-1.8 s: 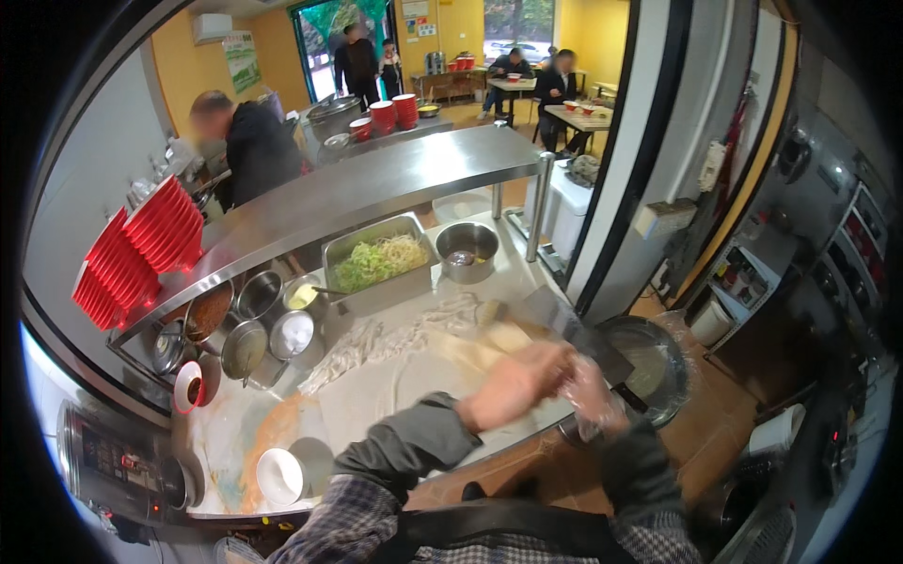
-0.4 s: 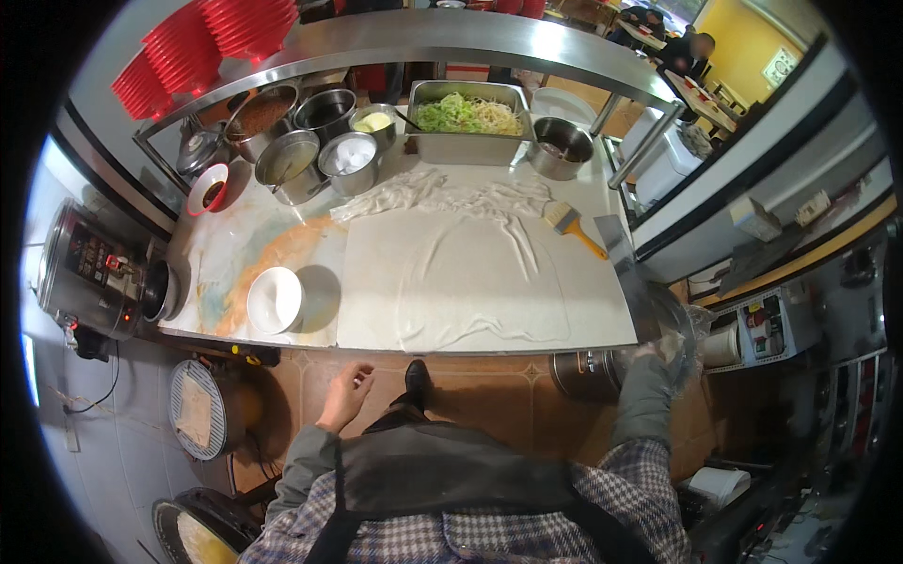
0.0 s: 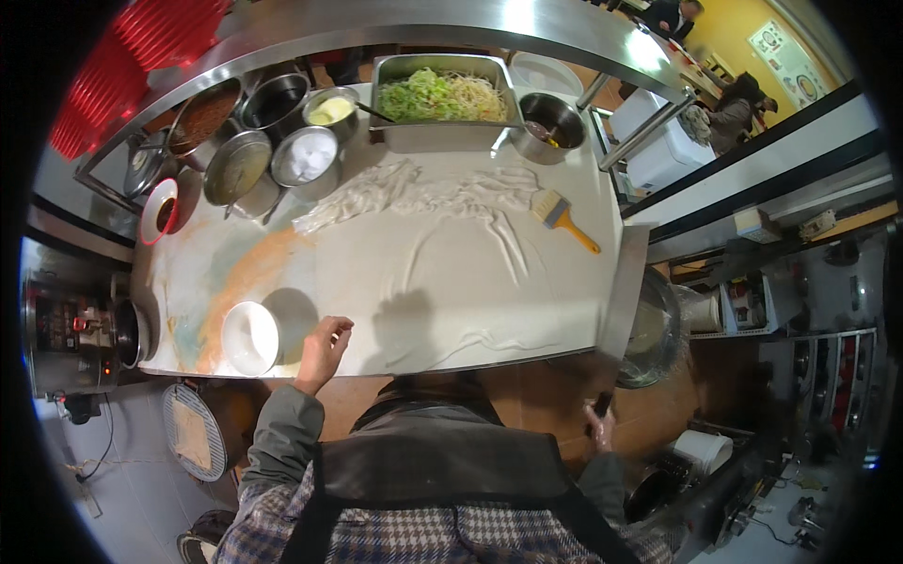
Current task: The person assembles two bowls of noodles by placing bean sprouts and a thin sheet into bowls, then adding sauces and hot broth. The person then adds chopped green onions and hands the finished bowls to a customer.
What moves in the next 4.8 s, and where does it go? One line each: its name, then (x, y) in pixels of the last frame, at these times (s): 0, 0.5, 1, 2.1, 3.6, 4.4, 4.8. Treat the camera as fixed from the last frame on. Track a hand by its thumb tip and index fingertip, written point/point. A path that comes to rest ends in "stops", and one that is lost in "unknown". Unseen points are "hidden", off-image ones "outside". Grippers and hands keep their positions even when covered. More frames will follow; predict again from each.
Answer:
long steel cleaver: (621, 310) (563, 302) (447, 230) (460, 304) (461, 388) (454, 301) (439, 304)
left hand: (349, 332)/(351, 324) (403, 306)/(403, 298) (356, 245)/(359, 244) (378, 320)/(379, 321) (387, 405)/(391, 391) (378, 338)/(381, 294) unknown
right hand: (600, 391)/(602, 390) (579, 390)/(577, 395) (519, 228)/(515, 224) (546, 291)/(538, 288) (549, 370)/(544, 366) (532, 310)/(530, 278) (513, 274)/(515, 257)

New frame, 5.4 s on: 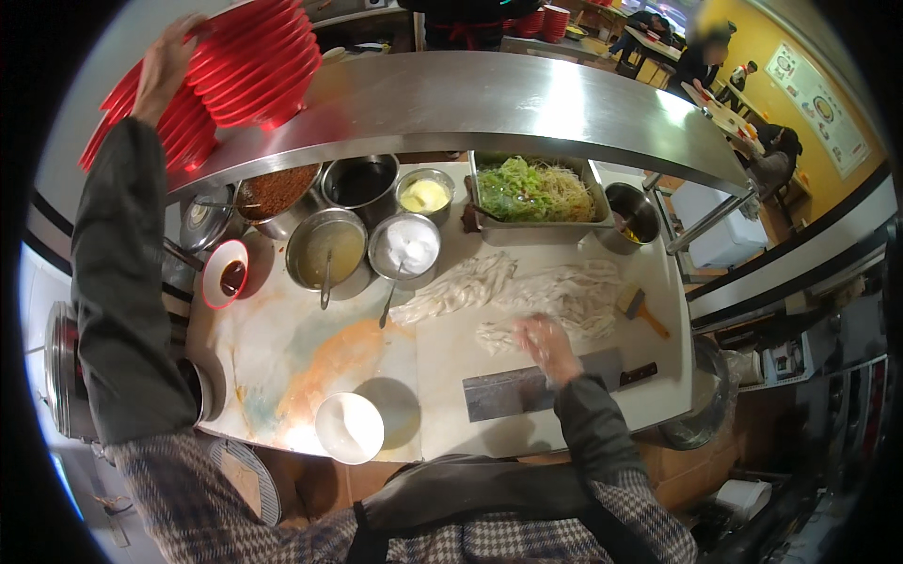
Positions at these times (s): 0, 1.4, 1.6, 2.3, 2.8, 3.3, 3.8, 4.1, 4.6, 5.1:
white rice noodle sheet: (525, 336) (555, 312) (555, 312) (555, 312) (555, 312) (555, 312) (530, 331) (509, 322) (389, 382) (385, 354)
red bowl with white inside: hidden (447, 371) (492, 323) (499, 289) (496, 285) (465, 316) (432, 376) (421, 366) (428, 367) (395, 361)
handful of bean sprouts: hidden (585, 196) (581, 201) (501, 283) (496, 283) (466, 318) (432, 373) (421, 366) (454, 374) (387, 384)
handful of green vegetable shreds: hidden hidden hidden (523, 175) (518, 212) (465, 309) (439, 366) (424, 361) hidden hidden
left hand: (194, 34)/(203, 16) (441, 410)/(429, 393) (470, 363)/(466, 340) (485, 329)/(474, 307) (485, 325)/(472, 301) (454, 359)/(445, 338) (420, 419)/(413, 394) (417, 407)/(399, 380) (412, 409)/(401, 378) (390, 408)/(374, 382)
right hand: (521, 336)/(519, 324) (575, 181)/(581, 169) (574, 192)/(572, 176) (520, 177)/(523, 164) (523, 220)/(519, 212) (541, 305)/(535, 279) (569, 331)/(573, 318) (557, 307)/(551, 282) (442, 349)/(432, 324) (402, 304)/(388, 291)

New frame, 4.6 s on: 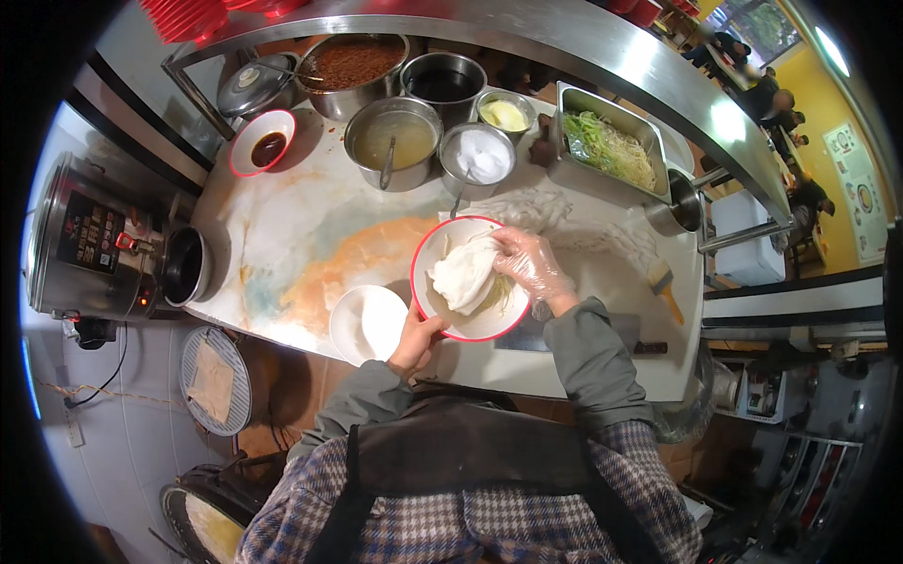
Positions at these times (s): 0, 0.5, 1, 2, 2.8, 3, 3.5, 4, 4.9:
white rice noodle sheet: (466, 272) (448, 249) (455, 227) (457, 209) (458, 164) (437, 171) (298, 213) (299, 180) (304, 151)
red bowl with white inside: (471, 279) (437, 266) (443, 250) (442, 235) (445, 192) (430, 199) (319, 232) (335, 199) (331, 175)
handful of bean sprouts: (497, 293) (423, 288) (433, 272) hidden hidden hidden hidden hidden hidden
long thin metal spoon: (460, 195) (458, 201) (529, 165) (534, 130) (527, 141) (503, 166) (487, 165) hidden hidden
small steel ladle: (388, 162) (388, 162) (388, 162) (388, 162) (388, 162) (388, 156) (389, 142) (409, 129) (452, 82)
left hand: (445, 320)/(438, 286) (421, 314)/(407, 284) (422, 294)/(420, 272) (421, 278)/(421, 255) (427, 238)/(426, 219) (409, 250)/(406, 227) (307, 280)/(312, 258) (318, 242)/(323, 221) (318, 218)/(319, 199)
right hand: (498, 263)/(493, 235) (468, 207)/(456, 190) (553, 166)/(549, 166) (549, 142)/(545, 142) (553, 160)/(546, 160) (513, 192)/(512, 186) (384, 157)/(391, 145) (472, 116)/(463, 126) (480, 81)/(477, 88)

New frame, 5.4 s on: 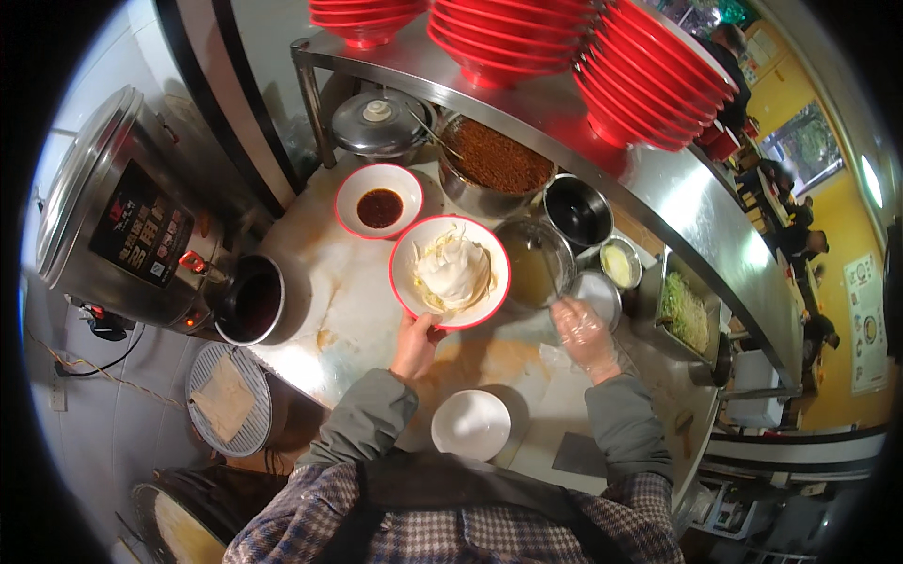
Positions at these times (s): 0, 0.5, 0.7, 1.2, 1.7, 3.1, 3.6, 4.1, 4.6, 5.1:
white rice noodle sheet: (453, 268) (407, 268) (404, 268) (442, 248) (452, 236) (447, 231) (434, 230) (424, 223) (421, 221) (411, 220)
red bowl with white inside: (450, 272) (404, 274) (400, 272) (438, 252) (449, 239) (445, 233) (433, 232) (422, 224) (419, 218) (409, 222)
small steel ladle: (549, 276) (543, 290) (540, 295) (535, 306) stops
long metal chili ladle: (436, 137) (435, 133) (459, 141) (531, 182) (550, 182) (522, 217) (519, 208) (498, 217) (510, 209) (507, 198)
left hand: (434, 316)/(434, 295) (395, 320)/(391, 294) (391, 318)/(385, 292) (421, 290)/(421, 268) (435, 276)/(433, 254) (437, 270)/(433, 249) (424, 273)/(419, 253) (419, 262)/(409, 241) (417, 258)/(403, 235) (408, 268)/(402, 246)
right hand: (566, 317)/(557, 302) (421, 151)/(437, 124) (445, 136)/(457, 139) (539, 196)/(533, 184) (582, 187)/(572, 186) (575, 232)/(564, 228) (536, 229)/(532, 214) (533, 243)/(524, 235) (561, 222)/(553, 219) (519, 220)/(511, 205)

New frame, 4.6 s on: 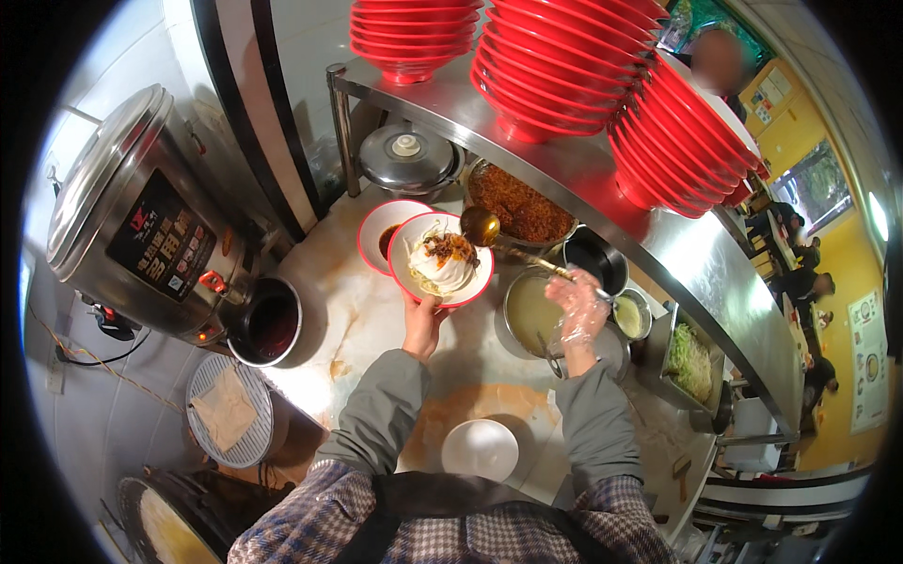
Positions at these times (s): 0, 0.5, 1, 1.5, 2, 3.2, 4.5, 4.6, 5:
white rice noodle sheet: (443, 262) (434, 260) (292, 337) (271, 331) (284, 317) (289, 324) (484, 365) (478, 358) (463, 329)
red bowl with white inside: (442, 259) (431, 262) (289, 341) (269, 338) (283, 319) (286, 324) (481, 363) (477, 356) (461, 326)
long metal chili ladle: (533, 261) (534, 249) hidden hidden hidden hidden (465, 167) stops
pair of long wooden chopsticks: hidden hidden hidden hidden hidden hidden (666, 372) (607, 367) (492, 327)
left hand: (437, 299)/(424, 274) (428, 308)/(422, 285) (316, 379)/(299, 361) (297, 374)/(280, 356) (297, 360)/(283, 337) (294, 367)/(285, 347) (461, 407)/(459, 384) (457, 399)/(453, 374) (439, 367)/(436, 338)
right hand: (581, 276)/(573, 272) (540, 271)/(534, 255) (266, 275)/(243, 243) (249, 298)/(232, 293) (239, 294)/(228, 290) (240, 289)/(220, 272) (675, 391)/(676, 386) (632, 384)/(631, 380) (496, 333)/(496, 330)

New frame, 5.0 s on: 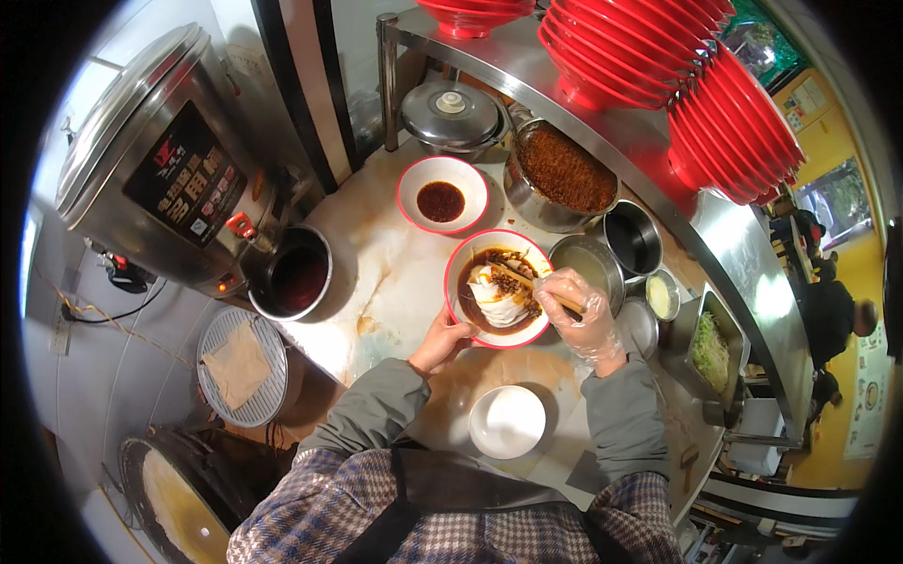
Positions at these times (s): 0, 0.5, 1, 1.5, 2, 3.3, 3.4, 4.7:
white rice noodle sheet: (501, 292) (501, 258) (500, 242) (489, 234) (487, 226) (752, 246) stops
red bowl with white inside: (499, 289) (500, 256) (499, 241) (487, 233) (486, 224) (748, 242) (751, 244) (750, 249)
pair of long wooden chopsticks: (542, 289) (606, 214) (585, 223) (588, 243) (614, 213) (725, 387) (728, 387) hidden
left hand: (475, 329)/(472, 299) (477, 287)/(476, 263) (481, 271)/(479, 248) (475, 267)/(474, 248) (478, 259)/(472, 238) (783, 292)/(771, 284) (789, 289)/(773, 284) (547, 409)/(543, 363)
right hand: (545, 296)/(545, 292) (622, 233)/(620, 233) (598, 248)/(601, 244) (610, 241)/(607, 246) (623, 226)/(623, 227) (740, 391)/(737, 389) (745, 393)/(742, 391) (721, 347)/(727, 344)

